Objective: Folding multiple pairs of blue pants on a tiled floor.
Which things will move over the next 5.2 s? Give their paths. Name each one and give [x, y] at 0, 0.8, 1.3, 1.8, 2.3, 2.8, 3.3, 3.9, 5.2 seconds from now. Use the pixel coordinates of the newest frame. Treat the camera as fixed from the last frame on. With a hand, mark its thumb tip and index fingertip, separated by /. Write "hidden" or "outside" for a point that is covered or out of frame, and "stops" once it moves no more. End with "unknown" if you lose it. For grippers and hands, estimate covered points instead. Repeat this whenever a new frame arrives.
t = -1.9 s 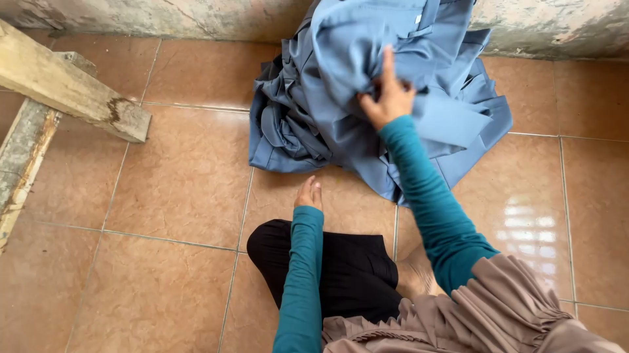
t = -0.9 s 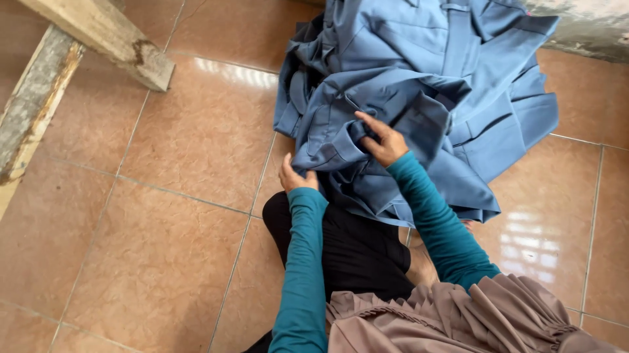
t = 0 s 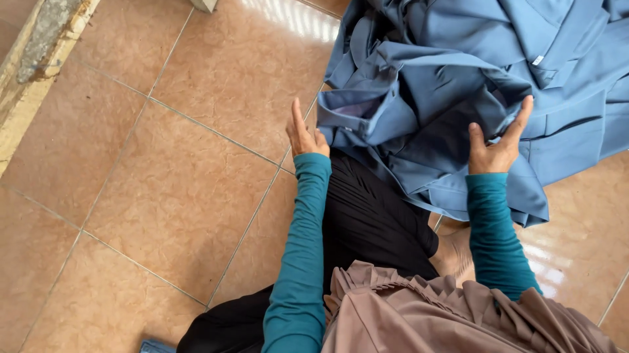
blue pants: [442, 132] [409, 118] [392, 131] [379, 123] [378, 123] [356, 129] [318, 124] [214, 223] [204, 229]
left hand: [316, 133]/[297, 101] [267, 103]/[265, 98] [261, 142]/[245, 155] [235, 134]/[230, 142] [258, 134]/[258, 141] [195, 153]/[230, 147] [223, 183]/[233, 193] [154, 322]/[153, 352] [162, 293]/[145, 293]
right hand: [476, 124]/[533, 101] [387, 50]/[424, 13] [314, 137]/[311, 116] [296, 120]/[291, 108] [281, 118]/[279, 108] [261, 171]/[263, 150] [267, 191]/[246, 178] [226, 281]/[222, 268] [339, 102]/[328, 86]

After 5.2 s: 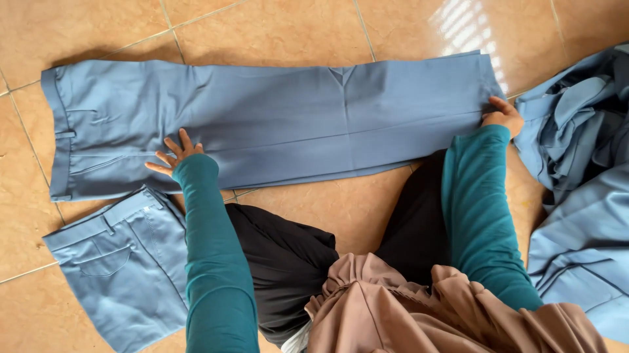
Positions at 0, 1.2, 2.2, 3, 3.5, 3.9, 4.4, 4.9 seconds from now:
blue pants: [280, 123] [251, 113] [252, 119] [256, 119] [254, 118] [258, 121] stops
left hand: [196, 145]/[179, 131] [301, 153]/[302, 147] [305, 159]/[304, 157] [310, 166]/[308, 163] [309, 163]/[307, 161] [316, 165]/[310, 164] [365, 117]/[364, 95] [282, 79]/[265, 54]
right hand: [486, 119]/[492, 98] [441, 109]/[450, 94] [432, 106]/[443, 96] [442, 88]/[452, 85] [434, 106]/[449, 102] [444, 124]/[463, 105] [371, 100]/[375, 81] [409, 87]/[421, 70]

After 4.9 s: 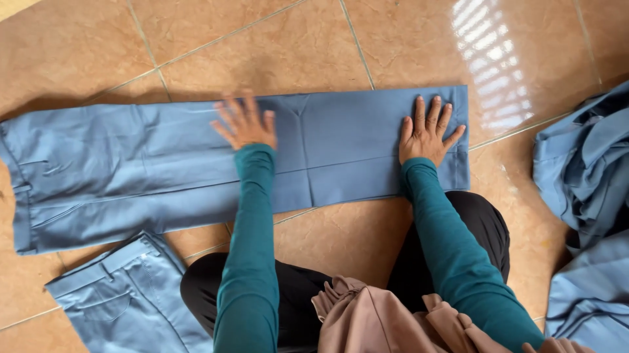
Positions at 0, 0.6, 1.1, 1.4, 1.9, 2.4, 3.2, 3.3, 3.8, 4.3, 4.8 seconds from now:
blue pants: [246, 159] [246, 159] [246, 159] [246, 159] [246, 159] [237, 160] [228, 190] [240, 196] [241, 225] [227, 174] [233, 159]
left hand: [270, 112]/[248, 90] [303, 110]/[284, 87] [259, 171]/[236, 159] [339, 191]/[320, 168] [343, 202]/[325, 177] [342, 203]/[323, 178] [336, 206]/[333, 184] [347, 213]/[347, 186] [395, 241]/[383, 209] [392, 218]/[386, 207] [303, 196]/[306, 191]
right hand: [407, 119]/[420, 99] [408, 118]/[421, 98] [407, 117]/[421, 97] [409, 115]/[425, 93] [348, 174]/[347, 153] [452, 145]/[474, 121] [507, 199]/[488, 177] [528, 215]/[509, 188] [407, 223]/[404, 171] [360, 177]/[371, 161] [386, 166]/[405, 147]

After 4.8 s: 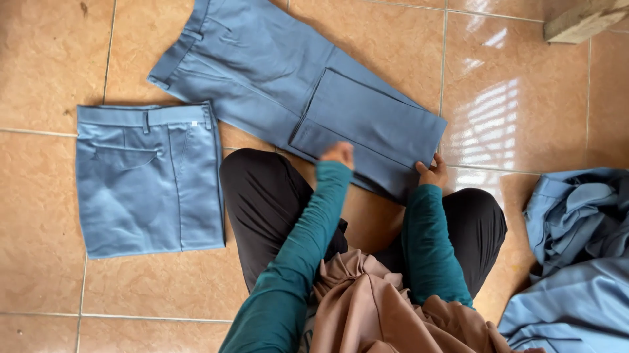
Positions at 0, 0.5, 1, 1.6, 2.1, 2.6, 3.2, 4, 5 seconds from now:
blue pants: [305, 93] [316, 91] [313, 97] [313, 97] [313, 97] [319, 99] [324, 97] [337, 95] [337, 95]
left hand: [349, 148]/[350, 148] [320, 128]/[315, 112] [363, 134]/[368, 115] [374, 134]/[375, 113] stops
right hand: [417, 161]/[437, 153] [433, 162]/[449, 153] [413, 149]/[426, 136] [443, 133]/[461, 127] [393, 116]/[403, 98] [421, 116]/[430, 105] [448, 119]/[455, 123] [351, 128]/[363, 103] [424, 154]/[438, 143]

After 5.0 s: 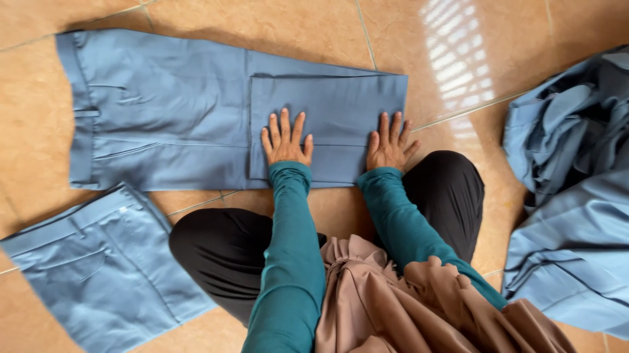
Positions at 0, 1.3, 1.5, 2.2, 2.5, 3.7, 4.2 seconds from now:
blue pants: [239, 120] [239, 120] [258, 120] [342, 164] [322, 137] [324, 117] [322, 115]
left hand: [310, 136]/[303, 114] [301, 167]/[273, 147] [290, 174]/[271, 150] [354, 187]/[345, 162] [350, 184]/[341, 174] [275, 151]/[262, 132] [266, 182]/[255, 162]
right hand: [373, 133]/[384, 114] [380, 128]/[392, 108] [384, 134]/[412, 112] [466, 185]/[464, 145] [348, 136]/[381, 88] [373, 128]/[377, 107] [363, 135]/[366, 115]

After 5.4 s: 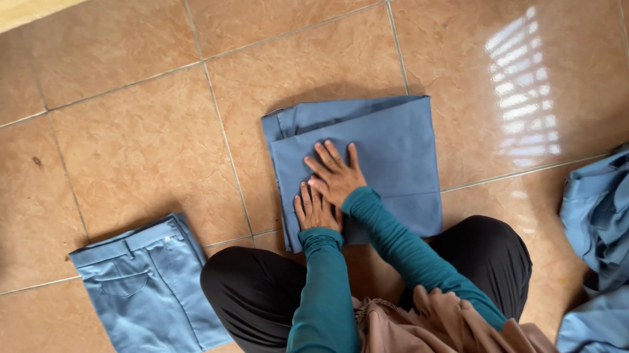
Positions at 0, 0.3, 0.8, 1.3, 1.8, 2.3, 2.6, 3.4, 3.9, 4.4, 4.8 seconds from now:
left hand: [340, 204]/[327, 185] [340, 201]/[329, 179] [343, 201]/[333, 179] [343, 200]/[332, 179] [344, 201]/[332, 180] [343, 202]/[331, 181] [345, 202]/[333, 181] [344, 203]/[332, 182] [343, 204]/[332, 184] [305, 213]/[289, 197] [301, 198]/[279, 193]
right hand: [308, 181]/[304, 158] [394, 118]/[398, 94] [382, 110]/[397, 106] [407, 90]/[434, 100] [308, 171]/[296, 151] [340, 179]/[341, 153] [406, 132]/[422, 112] [360, 211]/[368, 189] [408, 196]/[426, 179] [404, 197]/[422, 178] [377, 232]/[401, 195]

